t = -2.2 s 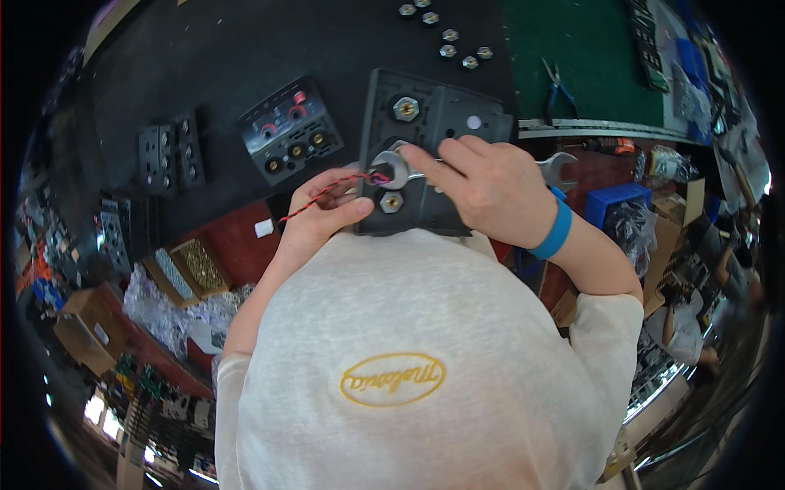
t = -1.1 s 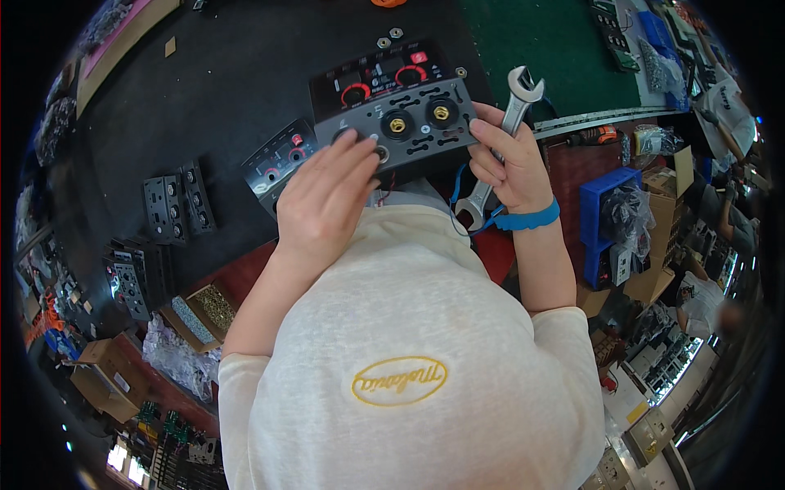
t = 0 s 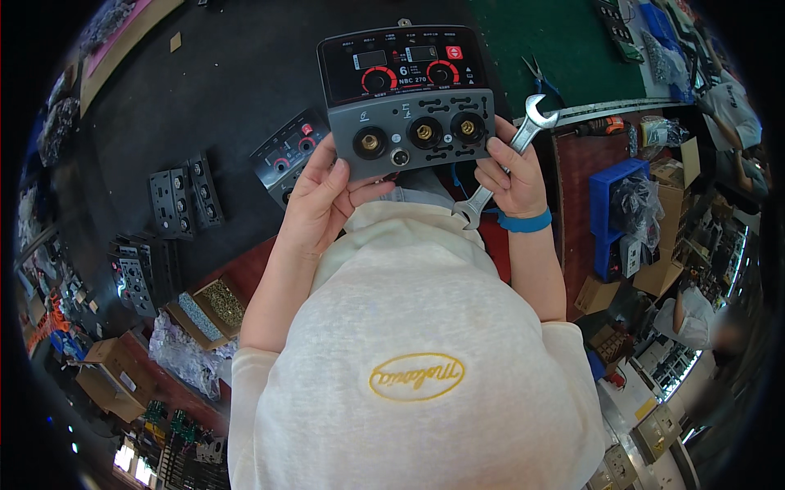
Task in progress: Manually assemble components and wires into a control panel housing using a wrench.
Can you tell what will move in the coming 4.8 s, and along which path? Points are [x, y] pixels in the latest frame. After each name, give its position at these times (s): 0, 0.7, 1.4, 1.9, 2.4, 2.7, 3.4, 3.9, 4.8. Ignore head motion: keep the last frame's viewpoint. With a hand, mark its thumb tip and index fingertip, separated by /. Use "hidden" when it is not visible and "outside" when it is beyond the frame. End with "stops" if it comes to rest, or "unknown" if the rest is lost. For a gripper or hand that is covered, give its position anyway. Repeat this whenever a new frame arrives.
silver open-end wrench: [504, 163] [493, 156] [368, 140] [392, 135] [455, 25] outside [568, 79] [496, 177] [470, 154]
control panel housing with red wire: [407, 98] [276, 38] [277, 54] stops
control panel housing with red dials: [290, 156] [290, 156] [292, 169] [314, 145] stops
control panel housing with green circuit board: hidden hidden outside outside outside outside [469, 52] [397, 91] [355, 90]
left hand: [340, 157]/[354, 124] [254, 74]/[260, 65] [275, 192]/[284, 190] [301, 175]/[311, 168] [291, 186]/[280, 176] [289, 199]/[279, 189] [397, 99]/[422, 96] [332, 99]/[359, 100] [284, 105]/[316, 101]
right hand: [493, 140]/[478, 111] [473, 131]/[463, 119] [354, 153]/[357, 154] [376, 145]/[378, 145] [442, 27]/[453, 24] outside [560, 43]/[555, 48] [473, 149]/[465, 167] [440, 134]/[441, 151]

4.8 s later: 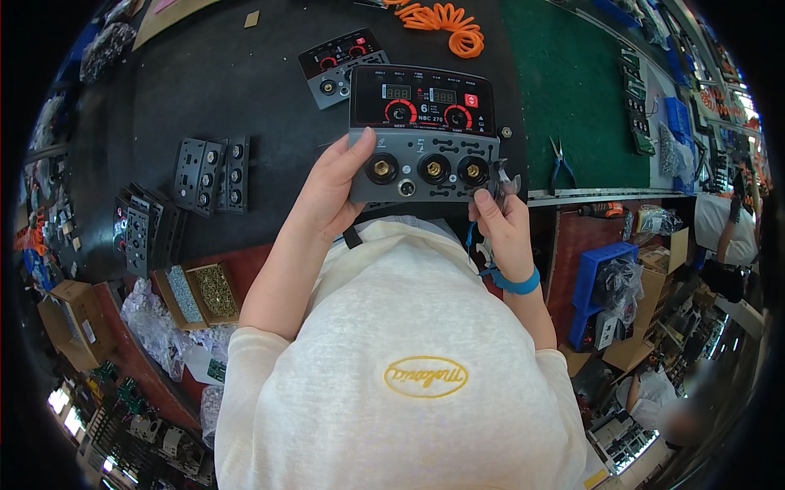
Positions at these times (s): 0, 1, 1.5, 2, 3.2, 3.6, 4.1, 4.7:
silver open-end wrench: [498, 214] [500, 169] [492, 238] [490, 246] [496, 246] [509, 238] [498, 254] [498, 246]
control panel housing with green circuit board: [423, 135] [459, 176] [466, 197] [463, 212] [463, 222] stops
left hand: [367, 127]/[389, 133] [417, 203]/[415, 179] [410, 234]/[410, 208] [409, 244]/[409, 219] [415, 254]/[411, 206] [419, 261]/[418, 213] stops
right hand: [480, 192]/[473, 206] [480, 161]/[481, 164] [455, 237]/[467, 220] [452, 242]/[463, 237] [460, 246]/[436, 216] [471, 243]/[440, 218] [465, 252]/[443, 217] [466, 253]/[436, 220]

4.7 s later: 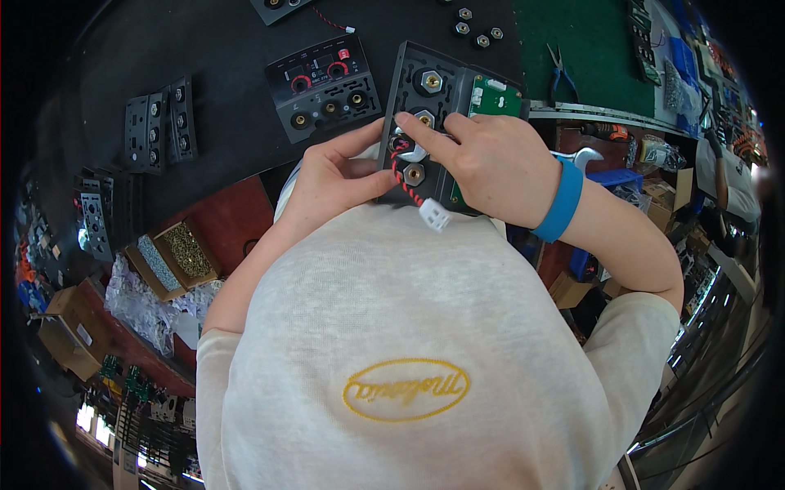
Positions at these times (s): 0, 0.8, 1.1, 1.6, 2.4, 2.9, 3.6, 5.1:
silver open-end wrench: [500, 154] [496, 154] [494, 151] [497, 161] [497, 157] [493, 175] [526, 167] [513, 135]
control panel housing with red wire: [282, 6] [282, 6] [282, 6] [282, 6] [282, 6] [282, 6] [282, 6] outside
control panel housing with green circuit board: [451, 129] [456, 127] [457, 129] [458, 130] [453, 136] [456, 145] [467, 155] [457, 90]
left hand: [393, 175]/[388, 122] [396, 173]/[391, 117] [398, 178]/[392, 118] [394, 185]/[391, 117] [394, 197]/[387, 128] [396, 203]/[394, 135] [404, 208]/[407, 142] [275, 8]/[268, 17]
right hand: [458, 164]/[414, 122] [441, 153]/[438, 122] [437, 154]/[444, 114] [434, 163]/[448, 150] [432, 168]/[438, 142] [437, 181]/[451, 162] [471, 175]/[474, 162] [502, 99]/[510, 105]

